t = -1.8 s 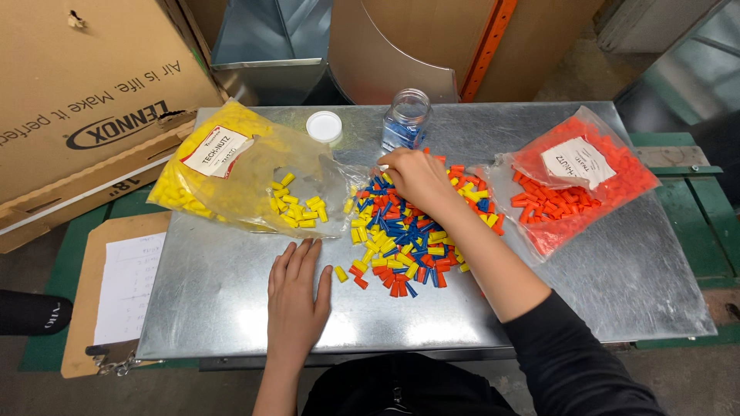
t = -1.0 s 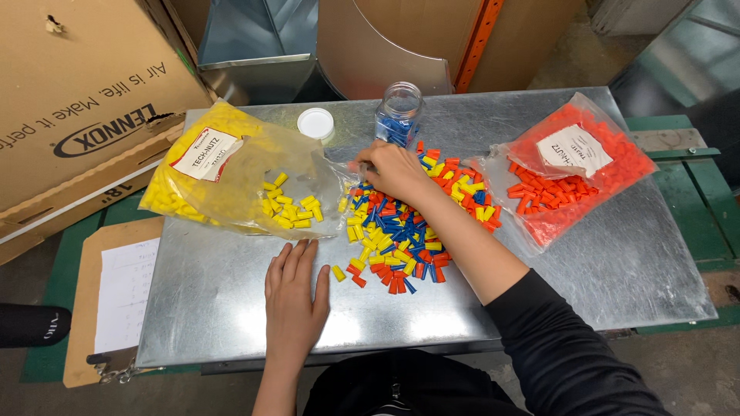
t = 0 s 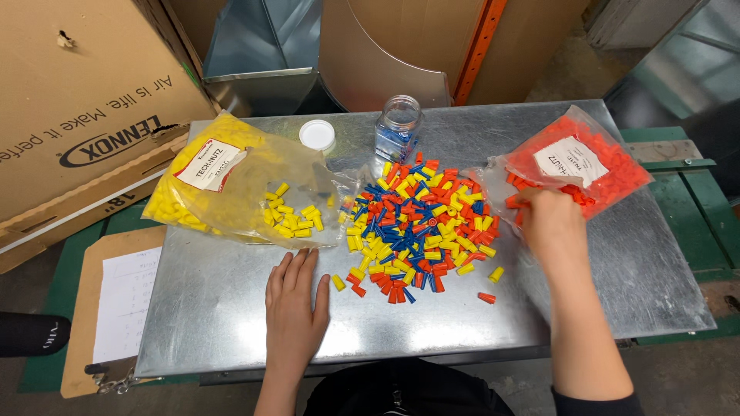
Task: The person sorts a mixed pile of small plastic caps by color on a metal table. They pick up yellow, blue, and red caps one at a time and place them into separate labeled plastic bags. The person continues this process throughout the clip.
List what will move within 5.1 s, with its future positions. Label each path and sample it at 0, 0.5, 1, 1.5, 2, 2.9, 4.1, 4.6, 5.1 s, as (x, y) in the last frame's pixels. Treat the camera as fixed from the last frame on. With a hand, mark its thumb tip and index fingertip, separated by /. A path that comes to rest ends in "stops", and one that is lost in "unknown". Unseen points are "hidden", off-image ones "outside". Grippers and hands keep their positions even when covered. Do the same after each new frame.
red plastic cap: (419, 157) (419, 157) (419, 157) (419, 157) (444, 157) hidden hidden hidden hidden
blue plastic cap: hidden hidden hidden (479, 206) (479, 206) (479, 206) (479, 206) (479, 206) (471, 186)
right hand: (526, 214)/(513, 205) (417, 155)/(436, 119) (402, 153)/(401, 96) (424, 156)/(420, 144) (444, 169)/(443, 158) (570, 195)/(558, 185) (445, 168)/(442, 161) (569, 197)/(565, 186) (464, 205)/(461, 200)

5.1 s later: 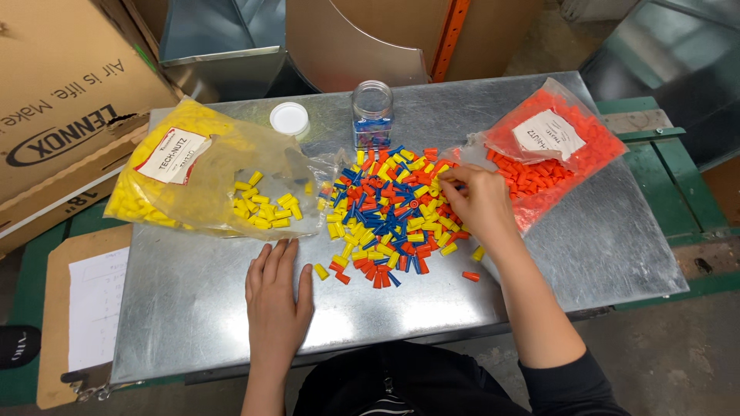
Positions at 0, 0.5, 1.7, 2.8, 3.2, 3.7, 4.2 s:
blue plastic cap: (450, 164) (442, 144) hidden hidden hidden hidden hidden
right hand: (443, 184)/(441, 180) (437, 148)/(434, 137) (521, 173)/(512, 157) (497, 179)/(493, 172) (525, 182)/(517, 158) (473, 285)/(460, 277) (529, 171)/(527, 172)

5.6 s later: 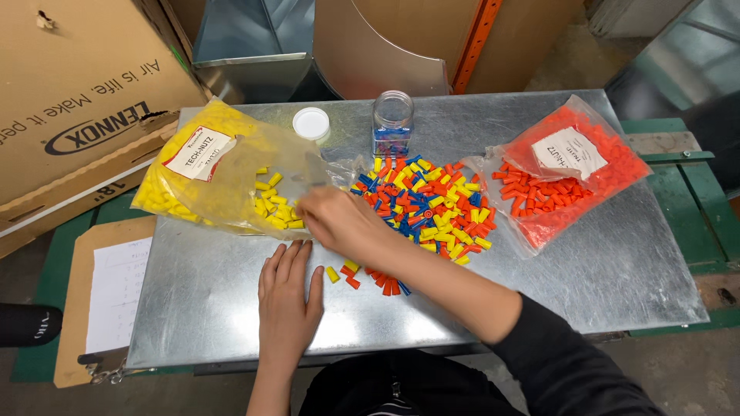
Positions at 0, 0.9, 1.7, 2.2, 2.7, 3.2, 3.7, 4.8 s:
yellow plastic cap: (332, 274) (301, 188) hidden hidden hidden hidden hidden hidden
yellow plastic cap: (325, 193) (325, 193) (325, 193) (328, 186) (345, 176) (269, 184) hidden hidden
right hand: (312, 215)/(299, 213) (307, 198)/(296, 189) (350, 172)/(330, 162) (326, 198)/(314, 186) (344, 189)/(331, 183) (270, 195)/(257, 181) (343, 176)/(335, 187) (389, 117)/(387, 103)

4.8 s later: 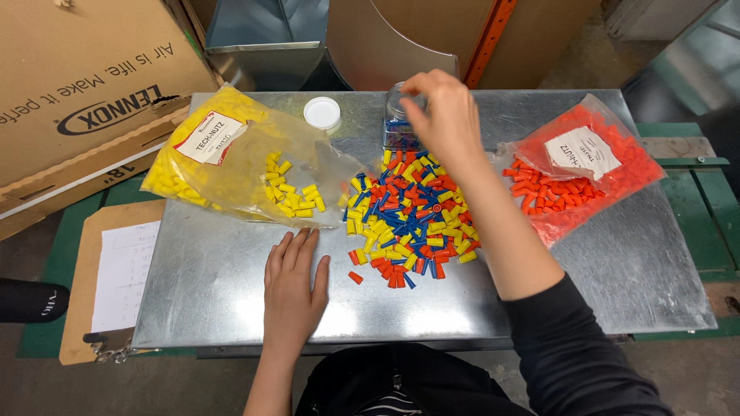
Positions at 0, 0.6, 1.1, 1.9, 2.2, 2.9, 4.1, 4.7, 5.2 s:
right hand: (403, 106)/(402, 92) (352, 214)/(349, 218) (343, 228)/(345, 224) (352, 230)/(338, 219) (343, 223)/(337, 218) (343, 228)/(346, 239) (368, 197)/(359, 195) (365, 203)/(363, 191) (378, 166)/(378, 161)

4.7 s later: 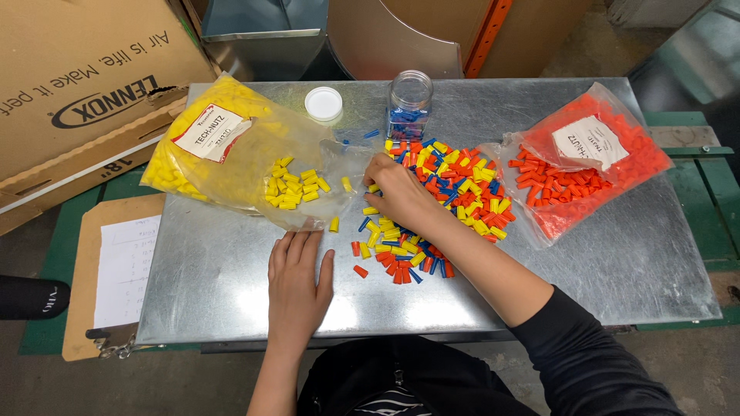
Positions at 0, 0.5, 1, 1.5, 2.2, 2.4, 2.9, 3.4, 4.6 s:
red plastic cap: hidden (368, 179) (368, 179) (368, 179) (368, 179) (368, 179) (368, 179) (368, 179) (434, 169)
right hand: (368, 196)/(367, 184) (384, 158)/(383, 153) (364, 104)/(358, 103) (356, 148)/(349, 153) (402, 89)/(401, 78) (363, 122)/(356, 119) (372, 156)/(362, 149) (391, 85)/(380, 83) (426, 177)/(427, 179)

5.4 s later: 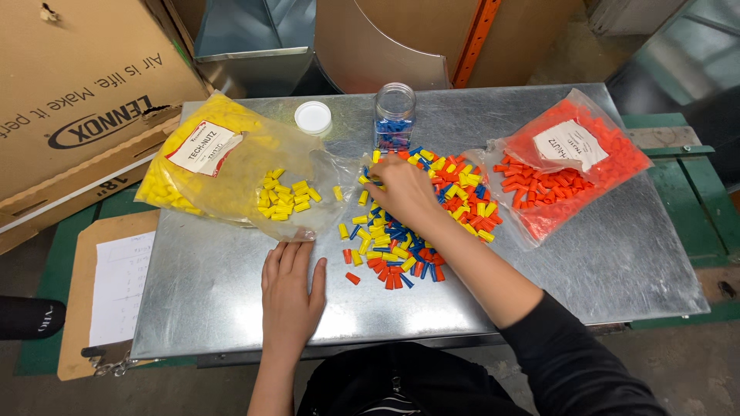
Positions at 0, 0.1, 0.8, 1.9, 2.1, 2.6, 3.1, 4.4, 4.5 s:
yellow plastic cap: (364, 179) (365, 177) (276, 171) hidden hidden hidden hidden hidden hidden
yellow plastic cap: (338, 193) (338, 193) hidden hidden (334, 191) (335, 193) (335, 193) (349, 194) (363, 182)
right hand: (367, 185)/(372, 176) (361, 181)/(368, 173) (284, 190)/(278, 180) (322, 186)/(317, 185) (342, 194)/(334, 189) (356, 187)/(349, 184) (350, 191)/(361, 182) (352, 202)/(345, 186) (364, 193)/(358, 181)

